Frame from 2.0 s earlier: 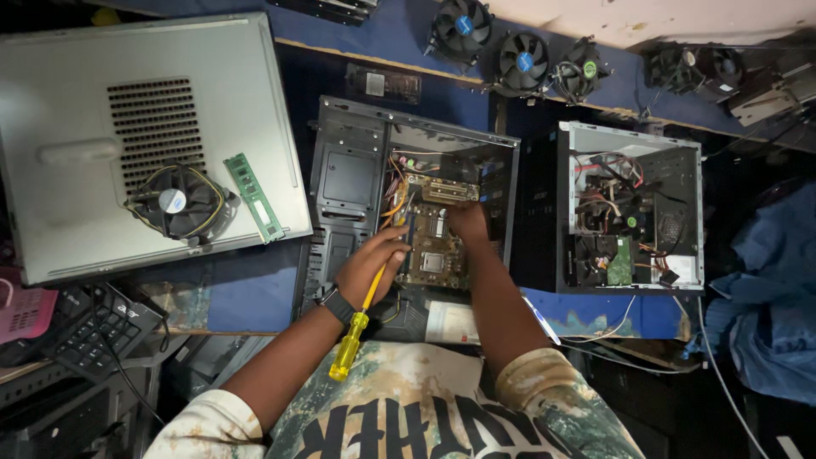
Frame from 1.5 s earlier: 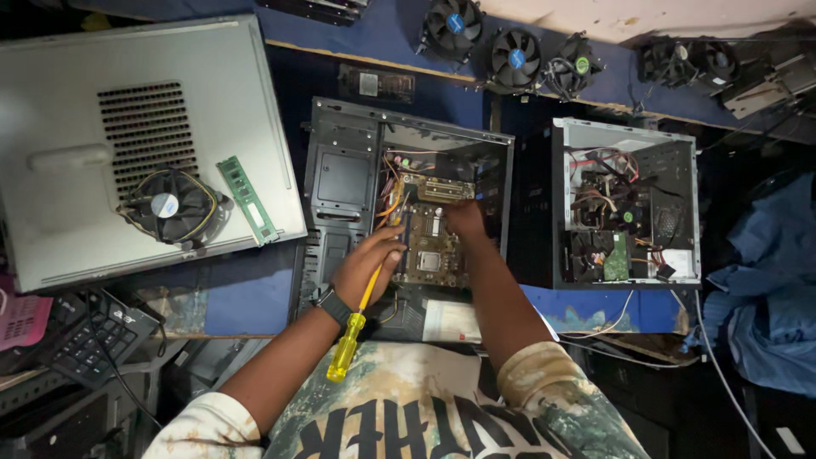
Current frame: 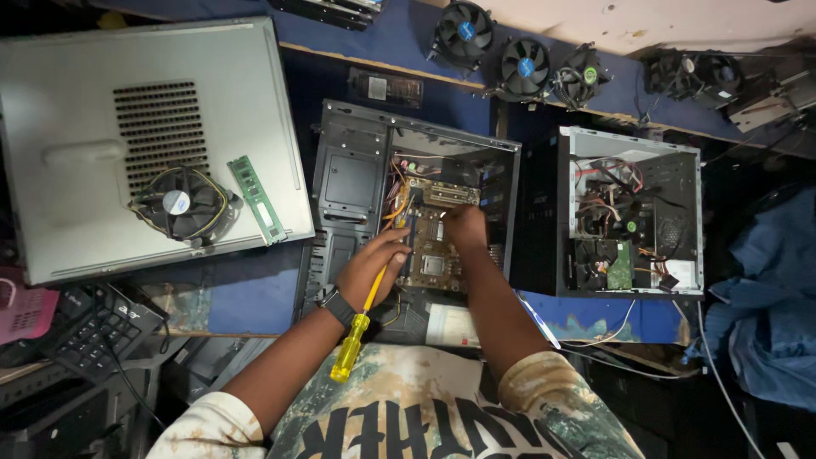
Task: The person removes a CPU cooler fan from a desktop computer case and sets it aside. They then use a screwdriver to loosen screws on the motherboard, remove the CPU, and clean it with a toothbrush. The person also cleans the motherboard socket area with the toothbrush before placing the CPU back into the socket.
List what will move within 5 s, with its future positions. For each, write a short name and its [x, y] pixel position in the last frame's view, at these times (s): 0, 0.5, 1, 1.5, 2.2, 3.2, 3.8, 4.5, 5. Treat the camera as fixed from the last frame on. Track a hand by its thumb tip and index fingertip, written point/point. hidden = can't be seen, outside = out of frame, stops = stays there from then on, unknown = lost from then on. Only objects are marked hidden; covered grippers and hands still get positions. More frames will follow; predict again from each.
yellow screwdriver: [367, 306] [366, 305] [365, 304] [364, 303] [365, 300] [362, 297] [382, 291] [413, 234] [418, 239]
left hand: [402, 256]/[406, 250] [402, 256]/[406, 249] [401, 256]/[405, 249] [398, 253]/[404, 247] [398, 251]/[401, 242] [396, 247]/[400, 241] [409, 253]/[419, 237] [440, 223]/[449, 220] [440, 227]/[447, 223]
right hand: [448, 215]/[450, 219] [449, 212]/[450, 220] [451, 215]/[452, 224] [462, 217]/[449, 206] [463, 222]/[445, 215] [452, 216]/[438, 212] [464, 193]/[460, 184] [483, 198]/[483, 190] [484, 196]/[484, 189]

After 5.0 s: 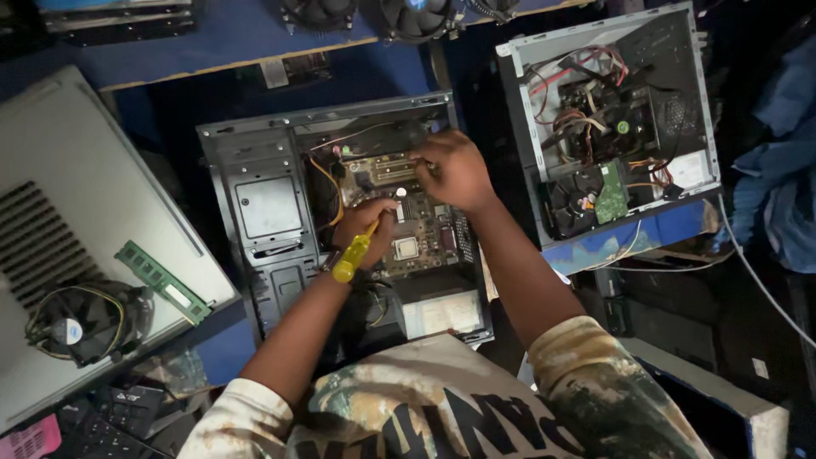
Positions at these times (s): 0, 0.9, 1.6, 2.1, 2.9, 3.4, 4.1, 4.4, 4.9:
yellow screwdriver: [367, 235] [361, 233] [355, 241] [357, 243] [296, 367] [291, 429] [333, 448] outside outside
silver coin cell battery: [400, 193] [400, 193] hidden hidden hidden [440, 271] [428, 275] [302, 289] [176, 266]
left hand: [387, 212]/[394, 205] [385, 209]/[392, 202] [382, 208]/[393, 202] [383, 209]/[392, 202] [346, 303]/[362, 297] [326, 356]/[339, 345] [351, 384]/[356, 376] [339, 435]/[338, 420] [288, 448]/[288, 430]
right hand: [418, 165]/[414, 158] [420, 167]/[415, 159] [418, 169]/[413, 162] [417, 171]/[411, 164] [391, 255]/[397, 199] [443, 285]/[420, 279] [431, 290]/[425, 286] [300, 311]/[294, 302] [170, 278]/[185, 266]

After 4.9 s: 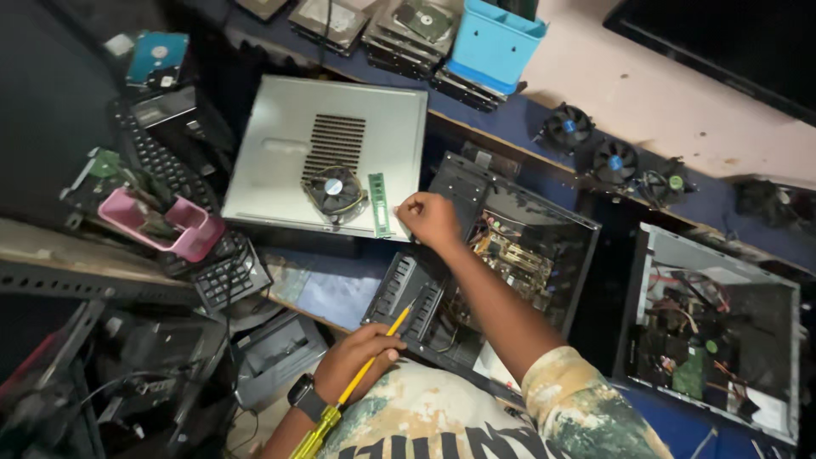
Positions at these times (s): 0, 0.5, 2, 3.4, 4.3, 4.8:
yellow screwdriver: [360, 375] [381, 343] [442, 329] [554, 235] [545, 236] [546, 235]
left hand: [394, 355]/[399, 346] [421, 308]/[426, 307] [473, 304]/[475, 299] [532, 247]/[524, 240] [521, 245]/[509, 241] [521, 246]/[508, 241]
right hand: [400, 211]/[407, 213] [509, 338]/[512, 328] [510, 370]/[514, 361] [562, 233]/[577, 227] stops

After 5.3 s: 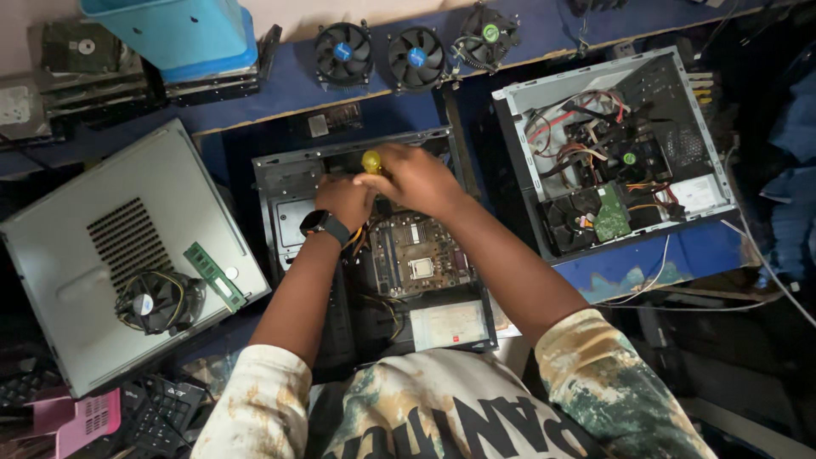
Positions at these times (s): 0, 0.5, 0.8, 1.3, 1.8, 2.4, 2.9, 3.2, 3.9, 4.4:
yellow screwdriver: [372, 176] [373, 176] [372, 177] [371, 178] [368, 179] [365, 172] [359, 175] [358, 182] [357, 186] [346, 181]
left hand: [374, 190]/[366, 192] [373, 190]/[367, 191] [372, 190]/[365, 192] [373, 190]/[367, 189] [376, 197]/[369, 193] [379, 188]/[368, 171] [370, 177]/[366, 170] [365, 175]/[365, 164] [357, 195]/[345, 169] [375, 320]/[375, 306]
right hand: [357, 184]/[374, 160] [358, 183]/[373, 157] [358, 184]/[372, 157] [357, 186]/[376, 160] [356, 189]/[351, 148] [340, 171]/[358, 154] [355, 177]/[360, 165] [363, 184]/[367, 167] [350, 198]/[341, 180] [328, 187]/[346, 184]

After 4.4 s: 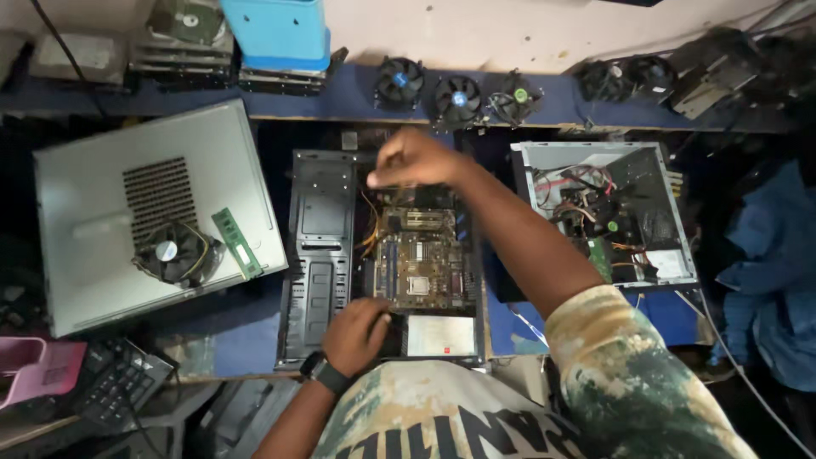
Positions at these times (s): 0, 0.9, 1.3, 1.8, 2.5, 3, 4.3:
yellow screwdriver: [393, 182] [404, 171] [404, 173] [398, 169] [390, 174] [490, 195] [486, 203]
left hand: [384, 318]/[386, 305] [396, 322]/[396, 314] [393, 319]/[392, 311] [393, 318]/[396, 309] [398, 320]/[398, 309] [394, 317]/[392, 310] [411, 317]/[413, 308]
right hand: [377, 183]/[391, 186] [389, 120]/[396, 148] [387, 165]/[409, 167] [393, 124]/[407, 149] [362, 157]/[385, 174] [513, 164]/[518, 194] [496, 177]/[494, 206]

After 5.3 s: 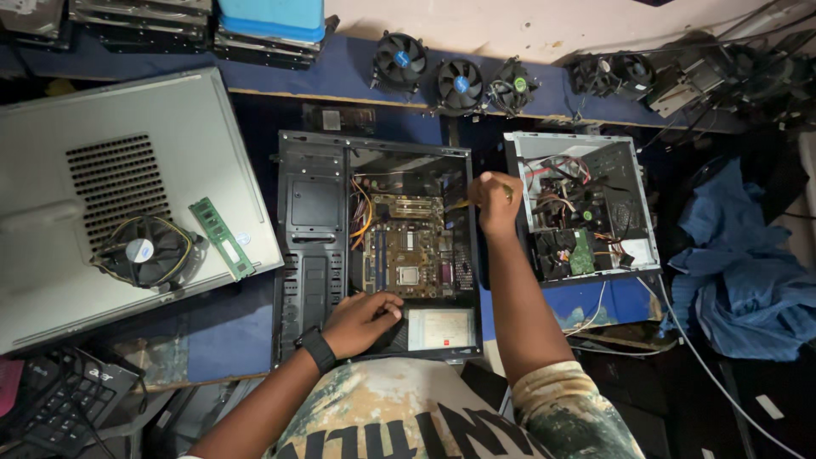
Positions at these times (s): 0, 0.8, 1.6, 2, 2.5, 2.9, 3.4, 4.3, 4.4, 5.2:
yellow screwdriver: [479, 198] [477, 196] [472, 185] [515, 242] [528, 306] [498, 296] hidden hidden hidden hidden
white and blue toothbrush: [521, 328] [521, 328] [521, 328] [521, 328] [521, 328] [521, 328] [521, 328] [519, 320] [516, 317] [414, 205]
left hand: [397, 314]/[398, 303] [397, 313]/[399, 302] [397, 315]/[399, 303] [395, 315]/[397, 301] [391, 313]/[394, 302] [372, 306]/[379, 299] [315, 296]/[318, 281] [334, 318]/[337, 310] [344, 318]/[348, 309] [372, 274]/[376, 260]
right hand: [488, 174]/[488, 202] [489, 170]/[487, 198] [483, 169]/[477, 166] [527, 255]/[537, 239] [536, 338]/[542, 323] [496, 328]/[498, 310] [453, 313]/[454, 296] [514, 327]/[527, 314] [512, 325]/[525, 314] [419, 250]/[425, 228]

